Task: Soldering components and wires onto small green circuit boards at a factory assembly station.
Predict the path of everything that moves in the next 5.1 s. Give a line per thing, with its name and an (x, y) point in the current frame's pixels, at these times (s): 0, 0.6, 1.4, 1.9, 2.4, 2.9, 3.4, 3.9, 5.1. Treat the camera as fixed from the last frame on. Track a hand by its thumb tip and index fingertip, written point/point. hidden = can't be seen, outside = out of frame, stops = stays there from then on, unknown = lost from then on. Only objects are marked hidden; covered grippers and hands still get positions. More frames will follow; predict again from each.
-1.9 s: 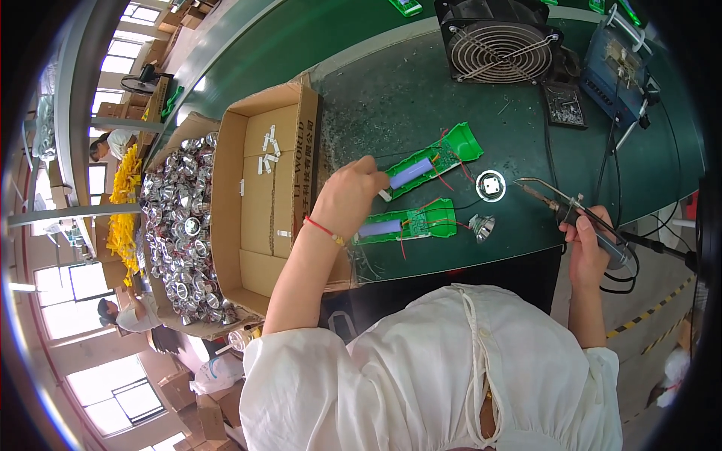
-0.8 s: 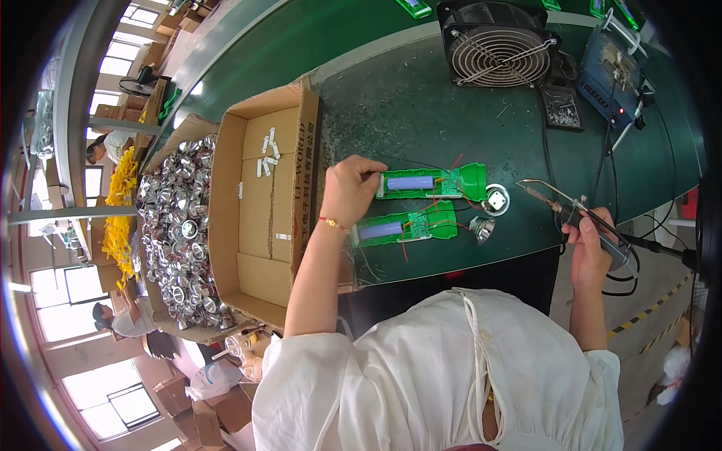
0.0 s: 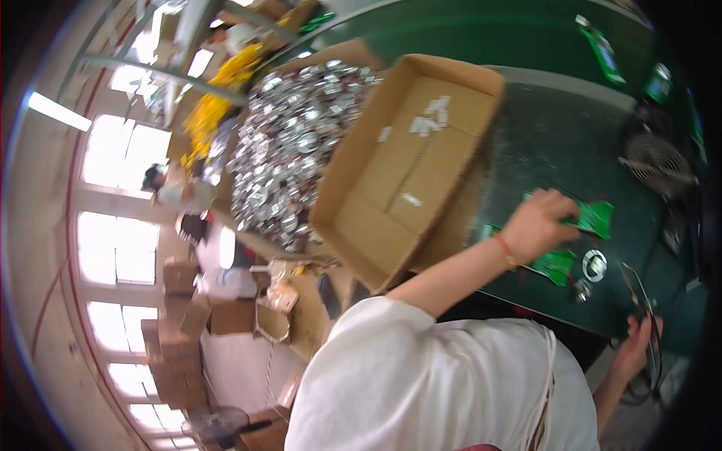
soldering iron with solder feed tube: (648, 321) (633, 320) (605, 304) (605, 305) (657, 308) (631, 309) (621, 320) (612, 310) (610, 306)
left hand: (567, 238)/(573, 233) (571, 237)/(572, 232) (563, 231)/(564, 227) (563, 230)/(564, 228) (556, 225)/(558, 221) (497, 225)/(518, 222) (549, 220)/(552, 215) (561, 228)/(563, 224) (561, 241)/(564, 238)
right hand: (648, 319)/(647, 313) (629, 309)/(633, 303) (597, 295)/(603, 293) (599, 297)/(606, 293) (659, 289)/(667, 285) (627, 312)/(636, 301) (615, 320)/(624, 308) (605, 310)/(613, 304) (605, 299)/(611, 296)

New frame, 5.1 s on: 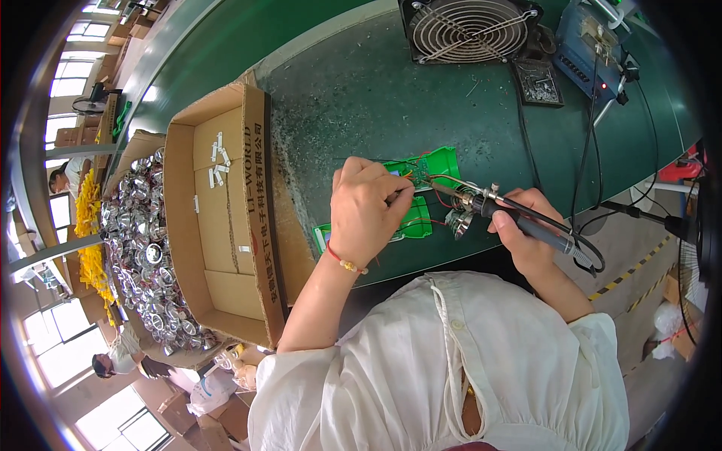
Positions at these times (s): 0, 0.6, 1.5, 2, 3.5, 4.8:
soldering iron with solder feed tube: (508, 214) (505, 212) (546, 186) (559, 189) (545, 189) (539, 189)
green flashlight housing with battery and reflector: (408, 173) (408, 173) (403, 171) (286, 9) (306, 2) outside
left hand: (405, 189)/(406, 184) (404, 188)/(405, 183) (364, 192)/(378, 155) (292, 26)/(258, 8) (325, 23)/(320, 16) (323, 8)/outside
right hand: (495, 213)/(502, 202) (494, 207)/(501, 204) (541, 181)/(542, 179) (551, 180)/(553, 180) (538, 179)/(542, 181) (532, 182)/(536, 181)

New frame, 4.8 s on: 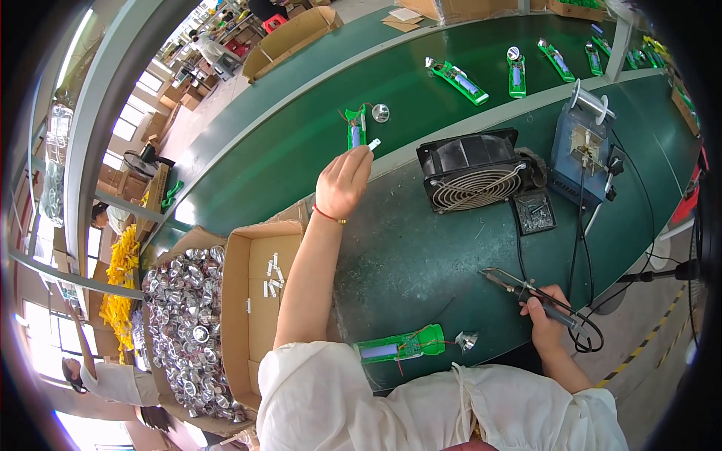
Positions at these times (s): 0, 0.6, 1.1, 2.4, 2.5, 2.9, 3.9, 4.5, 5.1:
soldering iron with solder feed tube: (537, 301) (539, 302) (535, 304) (534, 325) (532, 332) (483, 364) (481, 360) (575, 290) (512, 357)
left hand: (365, 160)/(368, 151) (341, 149)/(342, 147) (360, 149)/(350, 144) (403, 353)/(406, 349) (404, 351)/(407, 346) (399, 344)/(397, 341) (399, 344)/(397, 342) (369, 351)/(362, 338) (385, 356)/(389, 348)
right hand: (531, 297)/(535, 294) (531, 298)/(535, 296) (530, 302)/(536, 301) (531, 327)/(534, 318) (528, 334)/(532, 324) (470, 364)/(478, 357) (471, 361)/(477, 351) (565, 280)/(571, 267) (502, 360)/(507, 348)

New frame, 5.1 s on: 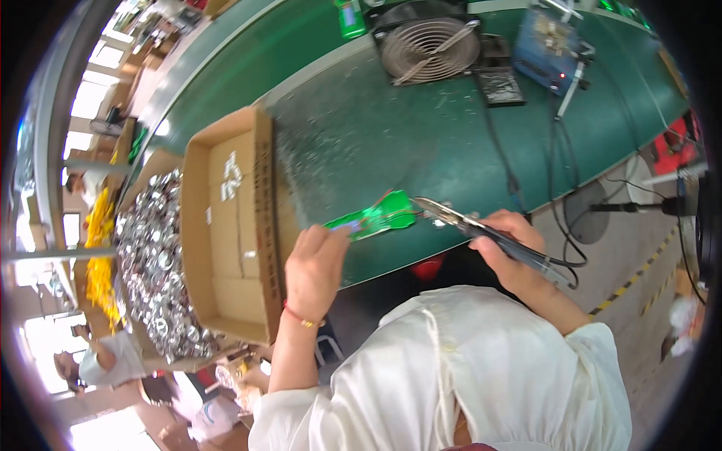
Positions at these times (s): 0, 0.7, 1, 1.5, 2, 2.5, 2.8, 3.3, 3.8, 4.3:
soldering iron with solder feed tube: (491, 237) (457, 246) (457, 248) (455, 247) (452, 248) (452, 248) (453, 247) (452, 245) (494, 198) (544, 58)
left hand: (344, 245)/(347, 234) (364, 236)/(362, 230) (366, 239)/(365, 236) (364, 238)/(365, 237) (363, 237)/(364, 236) stops
right hand: (480, 241)/(483, 226) (448, 250)/(456, 240) (449, 250)/(455, 242) (447, 250)/(451, 241) (445, 249)/(449, 242) (444, 247)/(450, 241) (445, 245)/(452, 240) (444, 240)/(449, 237) (495, 189)/(498, 187) (530, 56)/(536, 62)

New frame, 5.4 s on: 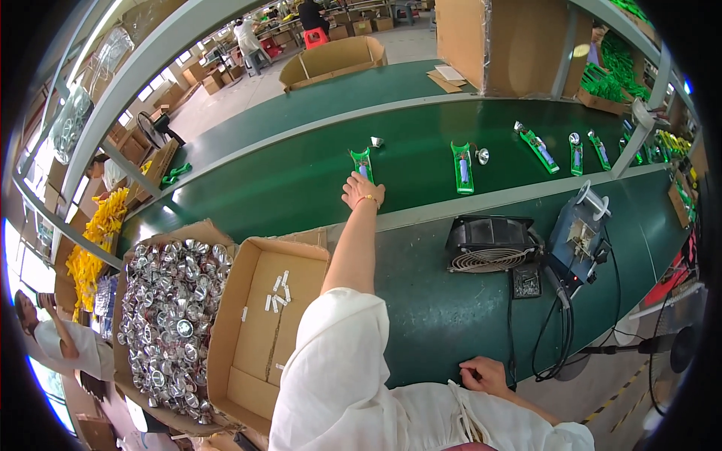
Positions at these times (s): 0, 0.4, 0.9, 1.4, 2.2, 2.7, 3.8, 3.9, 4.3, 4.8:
green flashlight housing with battery and reflector: (362, 169) (360, 187) stops
bunch of small white LED strips: (279, 293) (279, 293) (282, 279) (271, 300) (271, 316) (282, 312) (279, 324) (273, 327) (275, 340) (269, 353)
left hand: (382, 184)/(352, 171) (290, 238)/(278, 215) (296, 281)/(261, 265) (281, 295)/(275, 286) (250, 282)/(255, 294) (288, 309)/(272, 304) (280, 322)/(276, 320) (278, 322)/(275, 320) (285, 328)/(280, 335) (241, 316)/(249, 327)
right hand: (464, 367)/(463, 363) (466, 361)/(465, 359) (465, 362)/(466, 359) (465, 359)/(466, 357) (462, 359)/(462, 357) (289, 317)/(283, 306) (302, 321)/(297, 316) (302, 315)/(298, 312) (306, 296)/(300, 293) (300, 295)/(294, 290)

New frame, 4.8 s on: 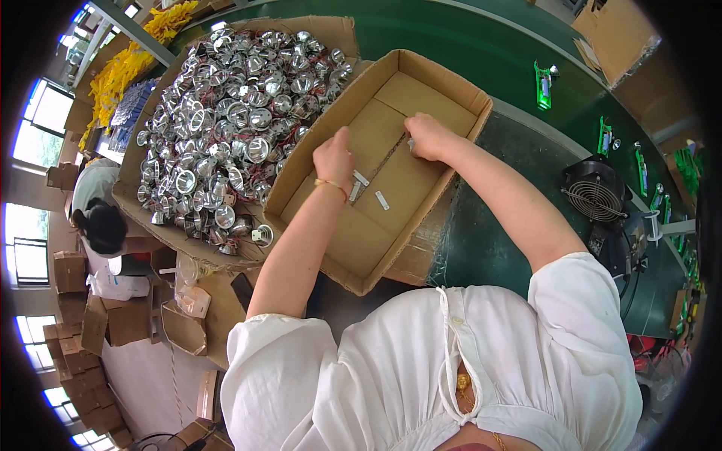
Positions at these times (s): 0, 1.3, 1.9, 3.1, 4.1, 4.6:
bunch of small white LED strips: (357, 184) (335, 218) (344, 211) (141, 115) hidden hidden
shallow cardboard box: (378, 169) (378, 169) (378, 169) (378, 169) (378, 150) (441, 87)
left hand: (345, 130)/(347, 146) (317, 199)/(330, 192) (327, 194)/(339, 187) (116, 120)/(133, 104) (297, 165)/(285, 160) (346, 164)/(338, 128)
right hand: (416, 139)/(409, 131) (367, 181)/(366, 177) (367, 185)/(367, 175) (422, 168)/(420, 160) (408, 221)/(408, 239) (473, 209)/(469, 175)

